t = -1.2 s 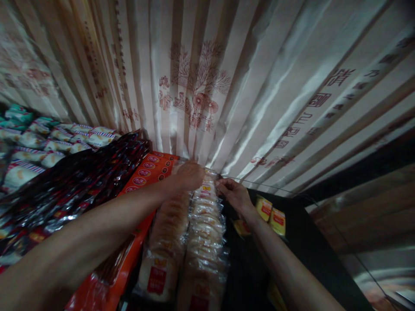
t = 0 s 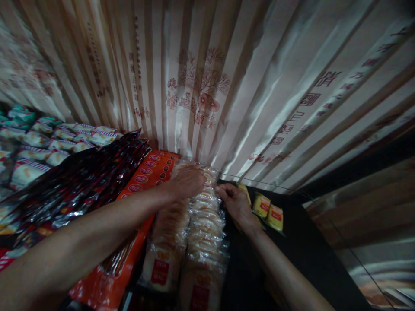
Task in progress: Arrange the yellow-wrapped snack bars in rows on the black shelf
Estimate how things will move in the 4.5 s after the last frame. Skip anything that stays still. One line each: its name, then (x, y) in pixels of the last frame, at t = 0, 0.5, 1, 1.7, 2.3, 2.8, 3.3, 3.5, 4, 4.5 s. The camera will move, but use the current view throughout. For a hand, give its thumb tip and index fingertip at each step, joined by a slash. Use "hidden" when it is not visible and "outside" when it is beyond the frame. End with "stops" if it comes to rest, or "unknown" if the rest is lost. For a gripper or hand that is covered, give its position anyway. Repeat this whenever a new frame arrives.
left hand: (202, 184)/(200, 186) (201, 183)/(199, 185) (202, 183)/(200, 184) (201, 194)/(200, 195) (201, 197)/(199, 199) (198, 196)/(198, 196) (200, 196)/(199, 197) (202, 207)/(200, 206) (199, 205)/(198, 207) (204, 207)/(202, 207)
right hand: (216, 187)/(218, 195) (225, 193)/(218, 203) (216, 200)/(214, 203) (221, 207)/(221, 212) (217, 208)/(218, 211) (220, 213)/(225, 220) (219, 211)/(221, 219) (218, 209)/(219, 216) (220, 228)/(224, 240) (218, 220)/(220, 229)

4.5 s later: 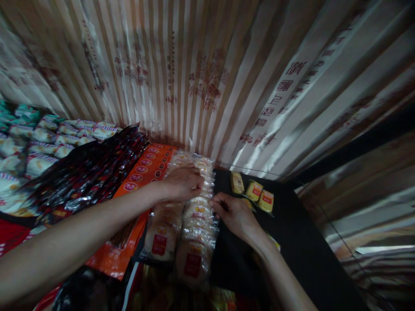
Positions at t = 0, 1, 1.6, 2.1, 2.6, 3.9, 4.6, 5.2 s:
row of clear-wrapped round rice crackers: (199, 215) (200, 216) (201, 210) (201, 208) (199, 200) (193, 213) stops
round white rice cracker pack with red label: hidden hidden hidden (218, 310) (218, 310) hidden (160, 306) (155, 264)
left hand: (199, 190)/(198, 191) (199, 199)/(196, 197) (194, 206)/(192, 203) (195, 205)/(193, 203) (198, 255)/(203, 241) outside outside/(128, 285) (132, 288)/(134, 247)
right hand: (211, 201)/(213, 210) (213, 212)/(214, 221) (210, 238)/(224, 251) (210, 226)/(217, 239) (207, 228)/(212, 236) outside/(189, 293) outside/(162, 294) (156, 289)/(163, 271)

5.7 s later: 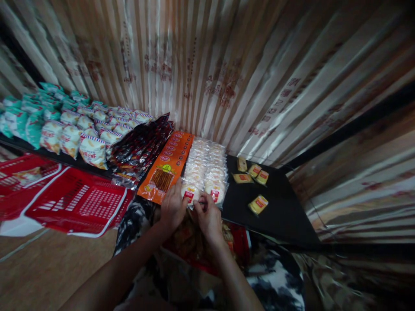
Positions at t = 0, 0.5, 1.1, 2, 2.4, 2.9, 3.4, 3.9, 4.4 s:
left hand: (185, 196)/(181, 179) (186, 196)/(185, 179) (187, 194)/(187, 183) (195, 195)/(194, 184) (195, 192)/(194, 181) (197, 194)/(194, 179) (196, 193)/(197, 180) (195, 194)/(201, 183) (203, 196)/(202, 182)
right hand: (197, 201)/(199, 194) (198, 200)/(198, 196) (200, 198)/(197, 192) (191, 148)/(194, 144) (192, 144)/(195, 140) (194, 143)/(196, 139) (194, 140)/(196, 138) (238, 171)/(239, 166) (218, 191)/(227, 184)

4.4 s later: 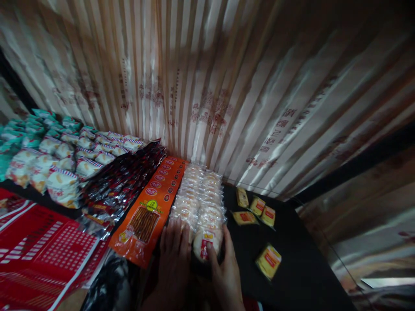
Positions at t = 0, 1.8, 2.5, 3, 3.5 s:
left hand: (191, 250)/(189, 229) (207, 240)/(204, 217) (207, 239)/(204, 218) (204, 239)/(199, 218) (202, 239)/(198, 220)
right hand: (211, 241)/(223, 227) (226, 177)/(212, 176) (225, 175)/(213, 176) (216, 231)/(227, 221) (217, 230)/(225, 221)

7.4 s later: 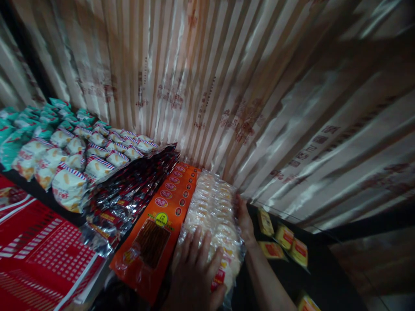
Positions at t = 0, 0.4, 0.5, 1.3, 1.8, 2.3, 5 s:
row of clear-wrapped round rice crackers: (224, 231) (229, 230) (220, 224) (223, 225) (224, 228) (222, 229) (213, 227)
row of clear-wrapped round rice crackers: (202, 213) (206, 211) (197, 208) (200, 209) (200, 212) (195, 211) (169, 209)
long orange snack stick packet: (160, 223) (160, 223) (160, 223) (160, 223) (160, 223) (160, 223) (159, 210)
left hand: (223, 285)/(222, 249) (225, 283)/(222, 249) (223, 282)/(220, 248) (224, 281)/(220, 246) (225, 281)/(220, 246) (224, 281)/(219, 245) (163, 227)/(169, 216)
right hand: (244, 198)/(234, 193) (243, 198)/(234, 194) (243, 200)/(233, 196) (245, 198)/(232, 193) (251, 216)/(238, 207) (248, 214)/(237, 206) (224, 268)/(225, 246)

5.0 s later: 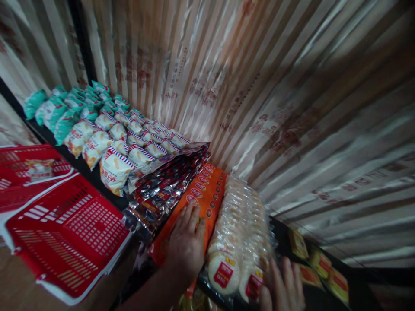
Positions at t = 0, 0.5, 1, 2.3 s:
long orange snack stick packet: (195, 210) (192, 220) stops
left hand: (201, 230)/(205, 218) (182, 240)/(189, 225) (184, 243)/(189, 226) (185, 244)/(193, 228)
right hand: (264, 286)/(272, 266) (207, 220)/(213, 206) (209, 186)/(215, 180) (209, 186)/(216, 181)

